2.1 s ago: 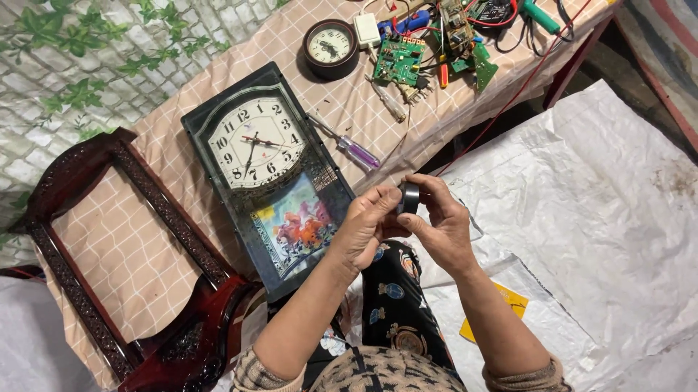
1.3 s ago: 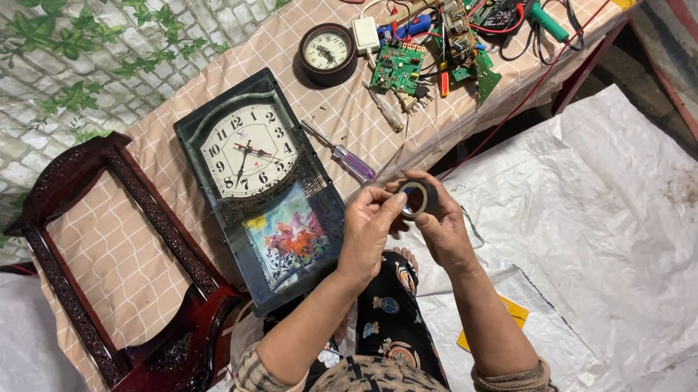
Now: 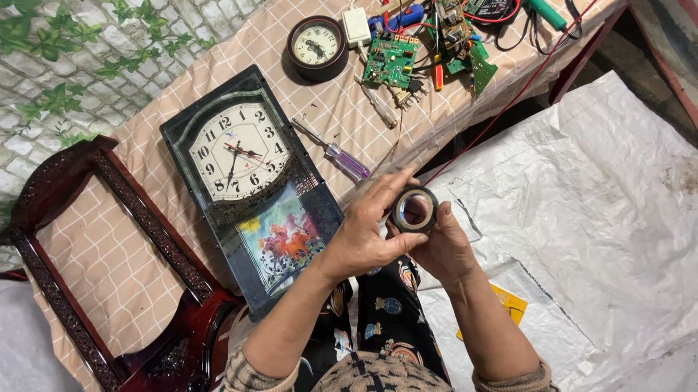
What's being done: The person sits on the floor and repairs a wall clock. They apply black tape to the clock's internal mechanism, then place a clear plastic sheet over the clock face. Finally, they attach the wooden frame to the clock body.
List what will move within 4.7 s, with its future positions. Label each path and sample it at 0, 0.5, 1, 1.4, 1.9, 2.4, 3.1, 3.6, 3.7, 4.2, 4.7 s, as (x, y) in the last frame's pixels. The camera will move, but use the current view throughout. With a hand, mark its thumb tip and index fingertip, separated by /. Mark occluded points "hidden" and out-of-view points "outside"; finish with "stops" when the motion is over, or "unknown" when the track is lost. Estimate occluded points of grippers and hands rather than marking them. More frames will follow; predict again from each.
black tape roll: (414, 210) (406, 215) (412, 224) (398, 228) (403, 232) (398, 238) (383, 243) (381, 247) (380, 248) (379, 252) (376, 256)
left hand: (427, 238)/(417, 167) (410, 238)/(412, 178) (415, 240)/(417, 202) (406, 245)/(397, 199) (399, 237)/(404, 208) (411, 242)/(400, 205) (402, 245)/(394, 234) (400, 250)/(393, 238) (399, 251)/(392, 241) (397, 256)/(389, 245) (394, 260)/(387, 245)
right hand: (457, 203)/(407, 201) (421, 231)/(402, 211) (414, 238)/(404, 218) (413, 234)/(408, 221) (431, 229)/(416, 217) (418, 235)/(417, 219) (406, 242)/(402, 231) (408, 247)/(404, 244) (410, 248)/(404, 246) (407, 252)/(400, 253) (407, 259)/(399, 258)

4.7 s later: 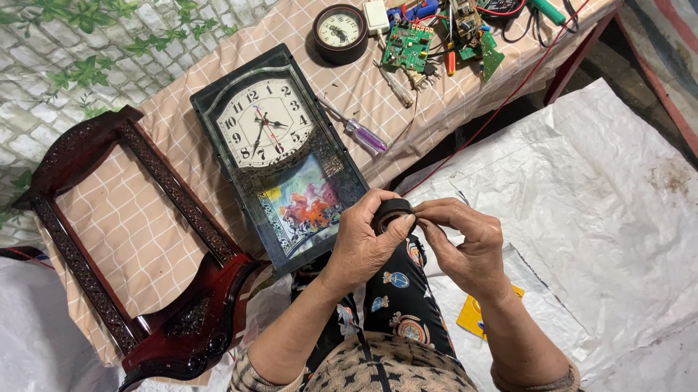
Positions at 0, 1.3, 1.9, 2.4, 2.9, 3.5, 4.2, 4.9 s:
black tape roll: (394, 217) (386, 226) (383, 229) (383, 234) (378, 227) (373, 226) (366, 232) (358, 239)
left hand: (412, 218)/(404, 208) (399, 223)/(397, 211) (401, 231)/(392, 220) (400, 232)/(391, 223) (383, 234)/(383, 216) (380, 234)/(374, 201) (359, 219)/(369, 202) (363, 238)/(352, 194)
right hand: (422, 220)/(416, 218) (416, 225)/(412, 223) (412, 229)/(406, 229) (412, 234)/(405, 235) (417, 221)/(415, 218) (376, 246)/(381, 228) (360, 254)/(362, 241) (348, 273)/(350, 217)

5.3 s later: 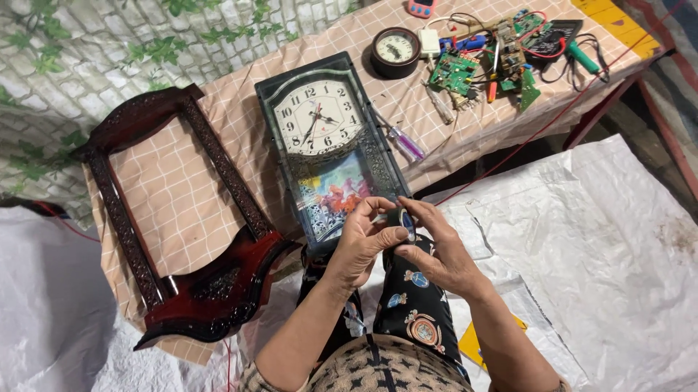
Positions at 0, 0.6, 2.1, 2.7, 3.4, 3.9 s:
black tape roll: (401, 224) (445, 221) (455, 209) (448, 123) (438, 112) (451, 109)
left hand: (406, 230)/(390, 208) (441, 228)/(431, 199) (441, 212)/(446, 206) (420, 203)/(422, 183) (408, 196)/(412, 180) (445, 222)/(452, 204)
right hand: (394, 249)/(398, 195) (428, 241)/(444, 193) (434, 228)/(457, 186) (441, 142)/(449, 108) (436, 131)/(443, 102) (486, 316)/(487, 307)

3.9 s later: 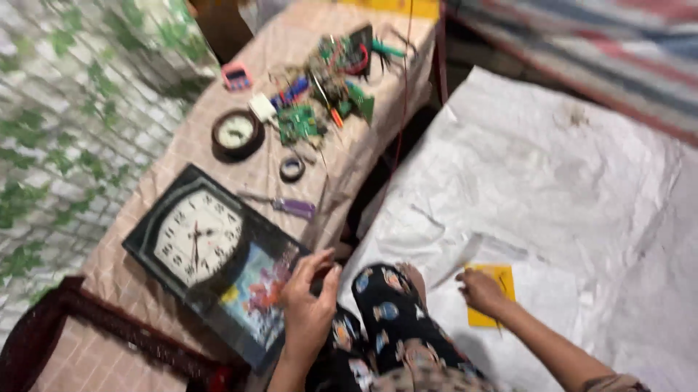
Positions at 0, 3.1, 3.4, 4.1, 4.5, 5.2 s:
clear plastic strip: hidden (461, 176) (437, 220) (405, 286) (405, 299) (365, 295)
left hand: (336, 273)/(333, 253) (348, 338)/(329, 320) (391, 281)/(393, 258) (374, 346)/(372, 332) (379, 387)/(368, 347) (358, 293)/(355, 287)
right hand: (462, 289)/(459, 280) (458, 188)/(466, 177) (430, 249)/(446, 220) (429, 244)/(424, 225) (405, 278)/(398, 269) (390, 315)/(383, 289)

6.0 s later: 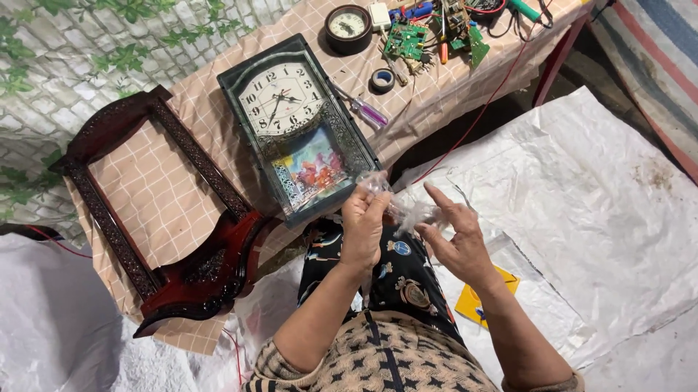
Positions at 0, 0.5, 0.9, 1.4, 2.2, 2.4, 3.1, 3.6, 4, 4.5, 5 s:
clear plastic strip: (399, 205) (394, 212) (388, 212) (391, 225) (392, 248) (379, 241) (352, 219) (348, 226) (340, 187) (349, 210) (344, 213)
left hand: (388, 193)/(385, 177) (386, 190)/(392, 190) (315, 191)/(320, 191) (310, 259)/(298, 250) (382, 251)/(387, 246) (353, 244)/(364, 241) (332, 235)/(322, 203) (297, 228)/(302, 225) (299, 224)/(291, 210) (309, 224)/(311, 218) (298, 225)/(300, 223)
right hand: (418, 227)/(424, 188) (417, 227)/(415, 222) (490, 199)/(488, 203) (518, 178)/(515, 182) (401, 259)/(415, 199) (395, 261)/(388, 258) (387, 229)/(387, 220) (403, 219)/(409, 218) (398, 215)/(403, 216) (406, 215)/(410, 222) (394, 200)/(402, 204)

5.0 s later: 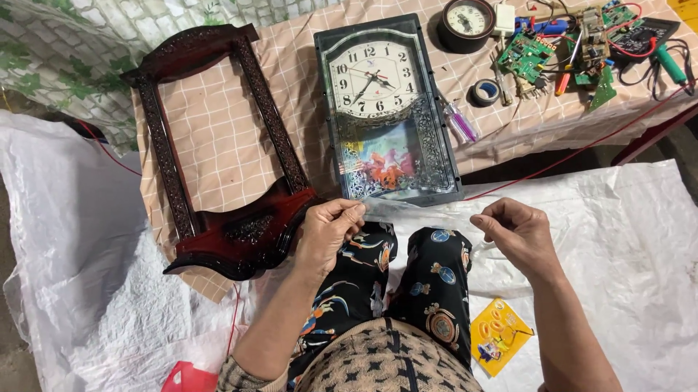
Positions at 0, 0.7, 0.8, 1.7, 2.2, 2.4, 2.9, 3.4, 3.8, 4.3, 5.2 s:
clear plastic strip: (414, 212) (402, 200) (400, 197) (404, 191) (406, 192) (406, 193) (406, 193) (405, 191) (405, 191) (407, 183) (405, 183)
left hand: (364, 208)/(365, 206) (353, 202)/(352, 202) (353, 199)/(351, 198) (352, 194)/(349, 196) (348, 197)/(344, 197) (347, 199)/(344, 197) (342, 202)/(344, 191) (343, 201)/(348, 188) (345, 199)/(348, 192) (354, 200)/(348, 183) (353, 193)/(349, 175)
right hand: (473, 218)/(478, 225) (453, 195)/(464, 194) (452, 191)/(462, 190) (463, 182)/(464, 172) (464, 181)/(462, 181) (463, 178)/(459, 180) (462, 182)/(458, 181) (457, 183)/(459, 179) (456, 183)/(457, 178) (481, 174)/(475, 160) (458, 177)/(462, 165)

